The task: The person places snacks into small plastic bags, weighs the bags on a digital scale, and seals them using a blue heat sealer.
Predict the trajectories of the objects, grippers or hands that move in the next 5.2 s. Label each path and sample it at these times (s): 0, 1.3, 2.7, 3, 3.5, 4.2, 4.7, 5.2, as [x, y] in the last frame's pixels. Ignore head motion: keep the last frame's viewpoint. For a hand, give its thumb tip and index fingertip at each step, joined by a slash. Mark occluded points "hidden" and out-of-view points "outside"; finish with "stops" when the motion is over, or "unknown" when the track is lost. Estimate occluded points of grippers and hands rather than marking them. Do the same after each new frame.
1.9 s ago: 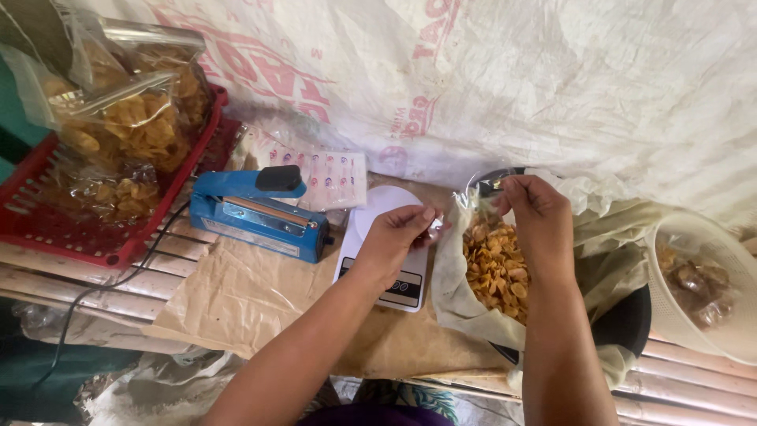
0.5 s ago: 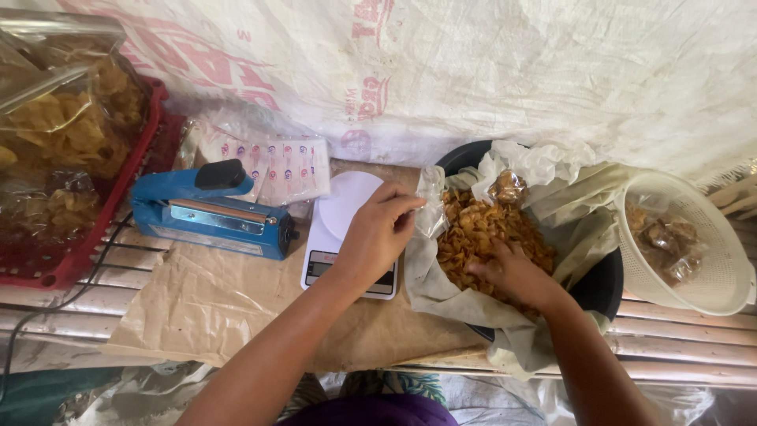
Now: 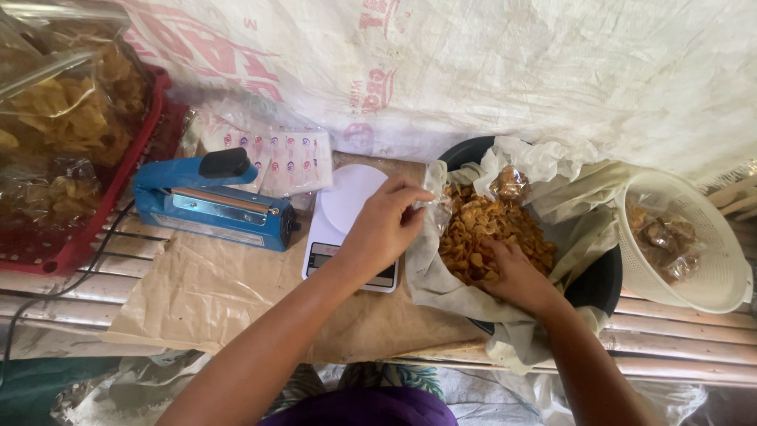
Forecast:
small clear plastic bag: [435, 199] [449, 231] [462, 223] [467, 228] [479, 219] [479, 217] [487, 223] [478, 218]
handful of golden chips: hidden hidden [503, 199] [489, 198] [492, 206] [479, 209] hidden hidden
left hand: [422, 215]/[430, 201] [439, 218]/[450, 213] [459, 198]/[469, 196] [463, 206]/[475, 191] [469, 212]/[481, 191] [463, 211]/[478, 186] [473, 223]/[494, 197] [463, 214]/[477, 190]
right hand: [478, 284]/[485, 240] [507, 245]/[505, 222] [511, 205]/[503, 189] [494, 201]/[487, 189] [494, 225]/[490, 195] [505, 229]/[503, 216] [493, 210]/[494, 194] [498, 218]/[503, 211]

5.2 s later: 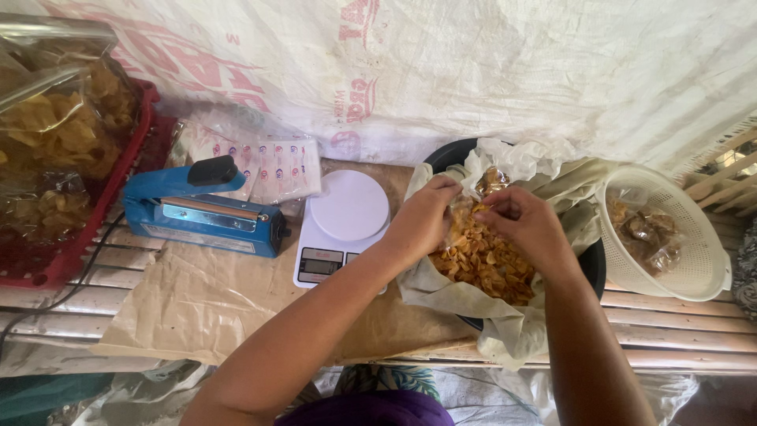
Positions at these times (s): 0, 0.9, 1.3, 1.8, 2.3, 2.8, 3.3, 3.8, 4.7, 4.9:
small clear plastic bag: [462, 215] [459, 220] [455, 215] [450, 219] [448, 211] [449, 212] [449, 214] [462, 223] [453, 214] [455, 214]
right hand: [483, 215]/[488, 208] [469, 205]/[473, 199] [483, 196]/[482, 194] [488, 229]/[485, 215] [504, 218]/[503, 207] [526, 268]/[525, 260] [526, 258]/[527, 248] [473, 224]/[468, 210] [507, 268]/[522, 247] [504, 248]/[506, 237]

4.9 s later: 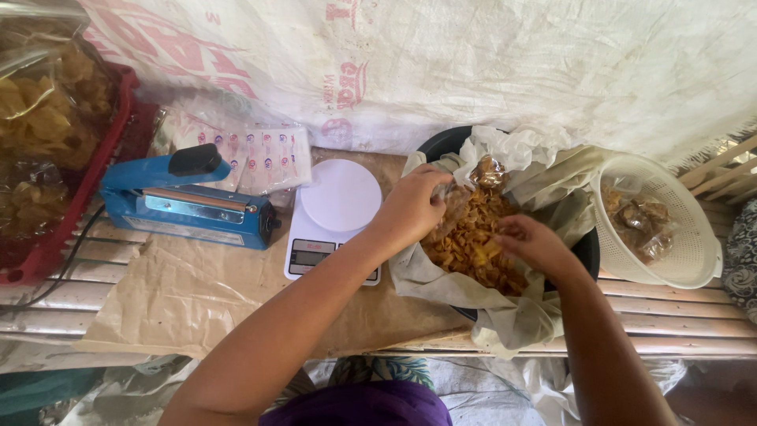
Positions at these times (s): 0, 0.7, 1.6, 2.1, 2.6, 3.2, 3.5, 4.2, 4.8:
right hand: [499, 240]/[501, 229] [510, 224]/[507, 209] [475, 262]/[476, 230] [466, 245]/[470, 221] [491, 226]/[487, 220] [472, 204]/[474, 201] [470, 192]/[473, 183] [479, 185]/[477, 179] [470, 258]/[469, 247]

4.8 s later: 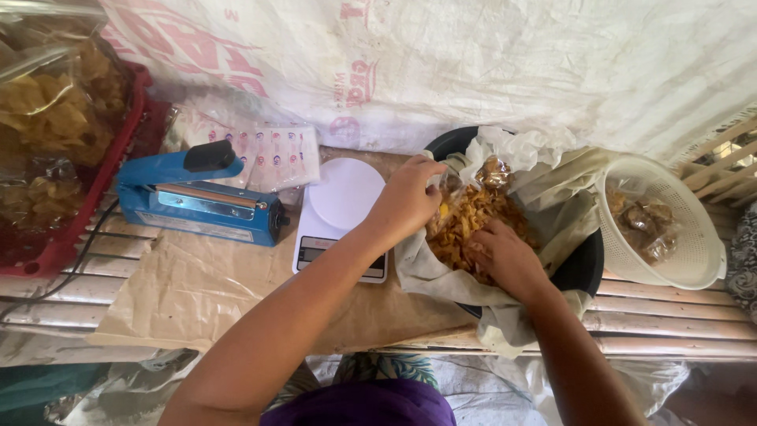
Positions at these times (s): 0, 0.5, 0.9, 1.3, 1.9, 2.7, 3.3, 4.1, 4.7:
right hand: [473, 257]/[472, 245] [479, 190]/[478, 181] [447, 252]/[438, 236] [483, 210]/[479, 200] [485, 179]/[484, 176] [471, 180]/[466, 176] [469, 232]/[470, 226] [455, 231]/[460, 219] [462, 203]/[446, 185]

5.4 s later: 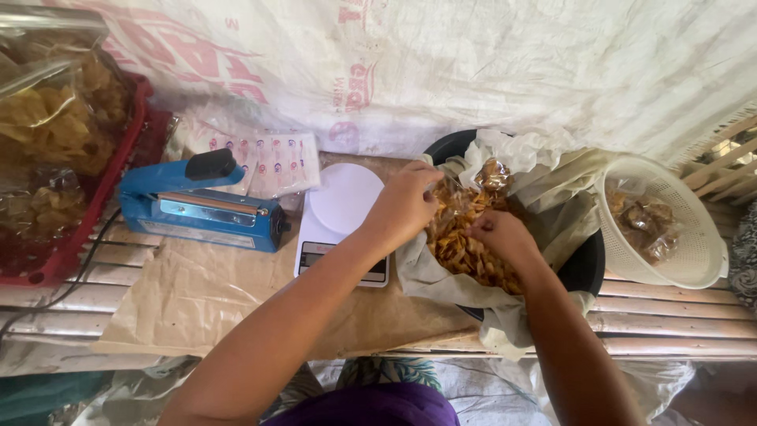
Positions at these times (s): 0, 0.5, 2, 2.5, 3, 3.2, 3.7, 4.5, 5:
left hand: [430, 197]/[440, 173] [431, 201]/[443, 181] [441, 205]/[451, 190] [437, 205]/[448, 185] [439, 209]/[448, 189] [431, 199]/[440, 179] [435, 204]/[443, 184] [434, 206]/[444, 183] [426, 198]/[433, 182]
right hand: [467, 228]/[475, 227] [470, 186]/[473, 183] [464, 201]/[460, 191] [479, 247]/[481, 234] [484, 194]/[484, 178] [489, 229]/[486, 229] [503, 227]/[498, 216] [493, 218]/[494, 218] [460, 209]/[461, 202]

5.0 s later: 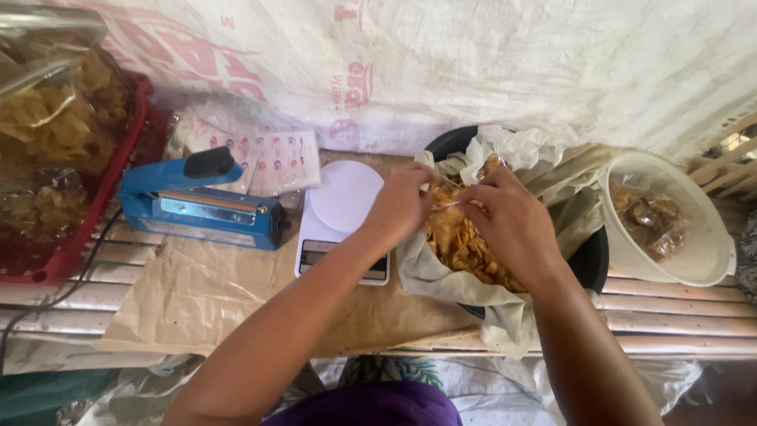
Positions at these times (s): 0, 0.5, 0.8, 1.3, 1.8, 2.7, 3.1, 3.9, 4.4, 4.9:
small clear plastic bag: [444, 206] [423, 168] [364, 158] [341, 188] [343, 185] [353, 188] [374, 193] [396, 206] [403, 208] [396, 204]
left hand: [428, 194]/[435, 177] [404, 154]/[407, 145] [347, 159]/[350, 147] [324, 221]/[334, 204] [331, 228]/[346, 212] [343, 195]/[346, 177] [362, 179]/[371, 167] [390, 190]/[402, 179] [392, 191]/[402, 182] [385, 189]/[397, 178]
right hand: [462, 205]/[463, 198] [457, 154]/[452, 151] [402, 151]/[385, 139] [422, 209]/[411, 200] [504, 247]/[504, 230] [505, 223]/[502, 216] [478, 233]/[485, 225] [483, 212]/[482, 208] [435, 181]/[430, 168] [464, 220]/[468, 221]

